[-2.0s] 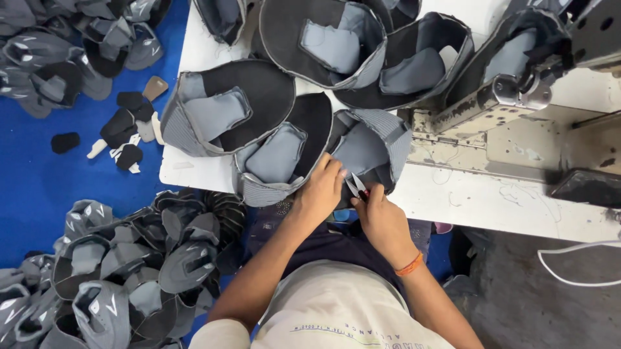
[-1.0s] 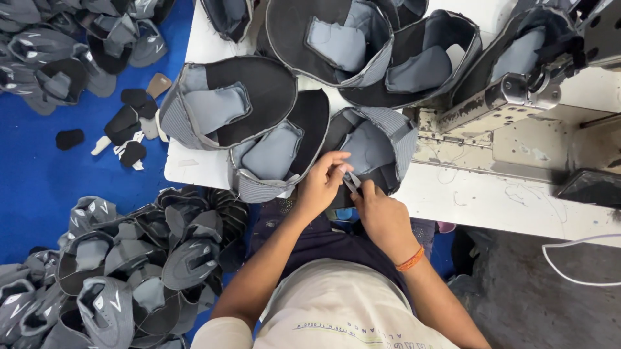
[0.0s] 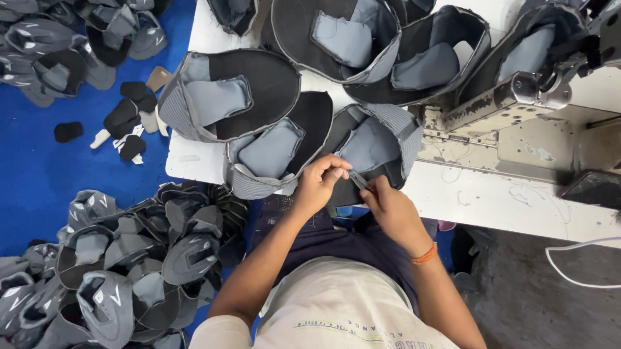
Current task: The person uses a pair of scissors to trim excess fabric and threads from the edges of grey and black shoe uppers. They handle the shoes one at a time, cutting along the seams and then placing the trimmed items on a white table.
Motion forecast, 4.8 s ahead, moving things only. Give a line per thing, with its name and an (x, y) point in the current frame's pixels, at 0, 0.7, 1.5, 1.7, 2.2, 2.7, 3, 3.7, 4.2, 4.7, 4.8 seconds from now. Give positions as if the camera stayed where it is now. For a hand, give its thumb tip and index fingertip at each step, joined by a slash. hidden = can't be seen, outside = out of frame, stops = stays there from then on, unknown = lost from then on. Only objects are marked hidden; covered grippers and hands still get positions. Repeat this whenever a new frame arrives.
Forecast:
red-handled thread snips: (359, 181) (363, 173) (350, 170) stops
left hand: (343, 168)/(348, 168) (326, 167)/(334, 158) (333, 165)/(332, 164) (329, 170)/(329, 170) (333, 166)/(329, 169) (331, 164)/(330, 169) (330, 161)/(329, 167) (331, 160)/(331, 165) (332, 165)/(331, 170) (330, 169)/(328, 174) (329, 171)/(327, 175)
right hand: (363, 192)/(372, 187) (365, 184)/(374, 177) (351, 178)/(364, 174) stops

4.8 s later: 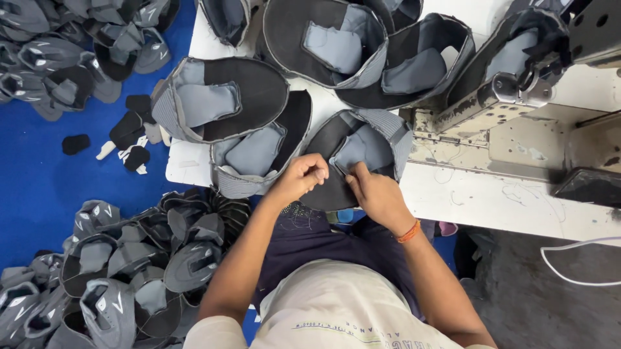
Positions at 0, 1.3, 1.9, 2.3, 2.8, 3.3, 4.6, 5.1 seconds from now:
red-handled thread snips: (347, 172) (348, 171) (400, 164) (386, 166) (385, 166) (382, 167) stops
left hand: (326, 173)/(324, 178) (281, 134)/(283, 122) (345, 157)/(345, 153) stops
right hand: (348, 178)/(356, 174) (347, 182)/(359, 168) (391, 170)/(390, 164) (387, 172)/(393, 164) (386, 172)/(392, 166) (383, 175)/(388, 166) (378, 177)/(385, 166) (379, 173)/(386, 165)

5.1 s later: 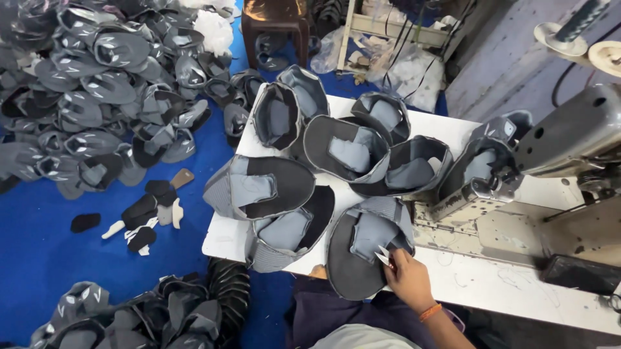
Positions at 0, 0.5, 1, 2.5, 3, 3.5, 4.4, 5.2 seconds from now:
red-handled thread snips: (385, 257) (385, 254) (386, 255) (393, 255) (369, 249) (348, 252) (345, 244) (376, 241)
grey and black shoe upper: (370, 245) (366, 245) (358, 245) (367, 247) (379, 263) (376, 263) (375, 259) (370, 258)
right hand: (385, 265)/(392, 257) (385, 263)/(393, 257) (383, 260)/(392, 259) (389, 258)/(394, 256) (362, 252)/(359, 245) (354, 260)/(356, 250) (345, 251)/(351, 244) (374, 245)/(374, 239)

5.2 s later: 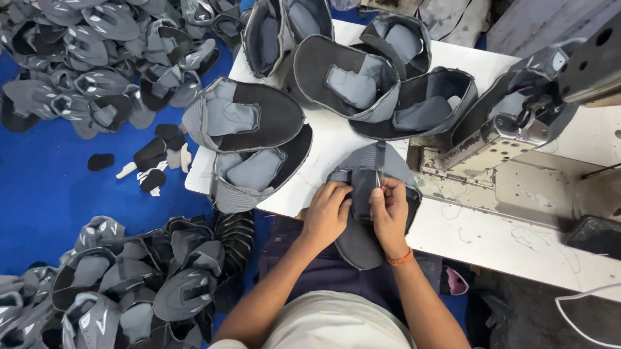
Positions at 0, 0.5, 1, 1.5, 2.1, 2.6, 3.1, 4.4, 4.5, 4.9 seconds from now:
red-handled thread snips: (379, 185) (373, 184) (371, 182) (369, 183) (366, 183) (365, 185) (361, 185) (392, 194) (393, 192) (382, 192)
left hand: (349, 203)/(350, 189) (347, 202)/(349, 194) (348, 205)/(349, 197) (347, 206)/(348, 198) (348, 206)/(348, 200) (348, 207)/(348, 201) (351, 204)/(351, 198) (331, 197)/(338, 191) stops
right hand: (377, 189)/(378, 183) (369, 189)/(372, 183) (366, 190)/(370, 185) (363, 191)/(369, 185) (360, 191)/(366, 186) (360, 192)/(366, 185) (355, 193)/(366, 183) (397, 183)/(381, 185) (398, 182)/(382, 184) (392, 179)/(379, 186)

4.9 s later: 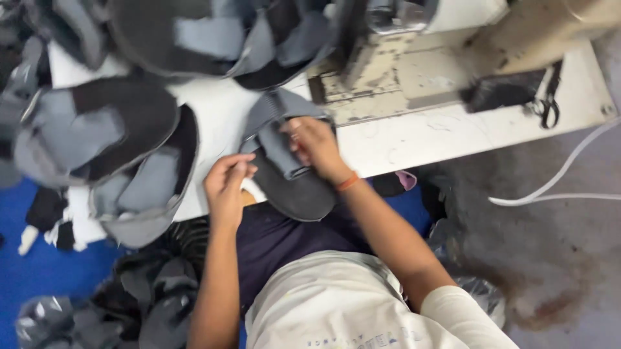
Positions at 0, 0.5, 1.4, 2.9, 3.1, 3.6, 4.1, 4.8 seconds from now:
red-handled thread snips: (292, 139) (252, 150) (271, 142) (330, 133) (351, 129) (337, 118) (329, 125) (327, 130)
grey and black shoe upper: (289, 155) (288, 150) (287, 158) (277, 156) (284, 155) (233, 193) hidden hidden
grey and black shoe upper: (95, 131) (95, 131) (95, 131) (95, 131) (95, 131) (95, 131) (95, 131) (216, 117)
left hand: (243, 164)/(248, 157) (249, 164)/(250, 161) (265, 168)/(262, 160) (259, 186)/(217, 164) (271, 175)/(230, 142) (206, 202)/(189, 165) outside (182, 169)/(181, 161)
right hand: (295, 121)/(286, 134) (258, 150)/(263, 146) (280, 143)/(276, 139) (314, 134)/(320, 135) (331, 130)/(333, 135) (324, 124)/(325, 127) (315, 130)/(317, 135) (314, 135)/(311, 133)

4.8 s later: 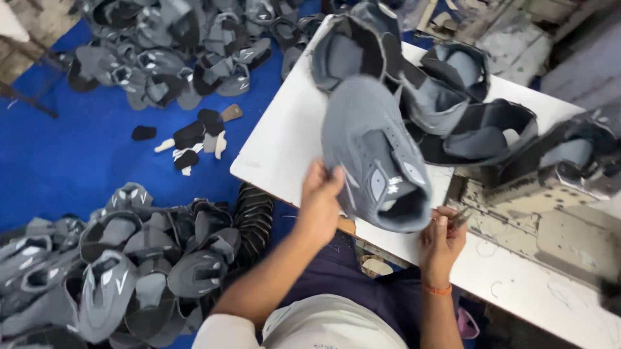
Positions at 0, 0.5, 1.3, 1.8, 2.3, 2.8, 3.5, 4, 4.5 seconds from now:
red-handled thread snips: (458, 218) (478, 225) (471, 192) (473, 179) (401, 222) (394, 226) (386, 211) (388, 205) (406, 201)
grey and black shoe upper: (375, 155) (402, 193) (417, 212) (411, 196) (408, 192) (408, 196) (405, 194) (404, 191) (401, 189)
grey and black shoe upper: (301, 168) (301, 168) (301, 173) (327, 156) stops
left hand: (349, 174)/(350, 169) (371, 226)/(368, 218) (300, 199)/(311, 185) (375, 223)/(384, 207) (382, 211)/(380, 205) (375, 209)/(376, 206) (372, 193)/(373, 182) (370, 197)/(370, 198) (363, 184)/(364, 174)
right hand: (444, 215)/(441, 212) (453, 224)/(462, 215) (462, 202)/(474, 183) (461, 184)/(473, 174) (394, 234)/(412, 223) (388, 237)/(406, 224) (384, 222)/(399, 214) (384, 216)/(400, 208) (402, 213)/(411, 207)

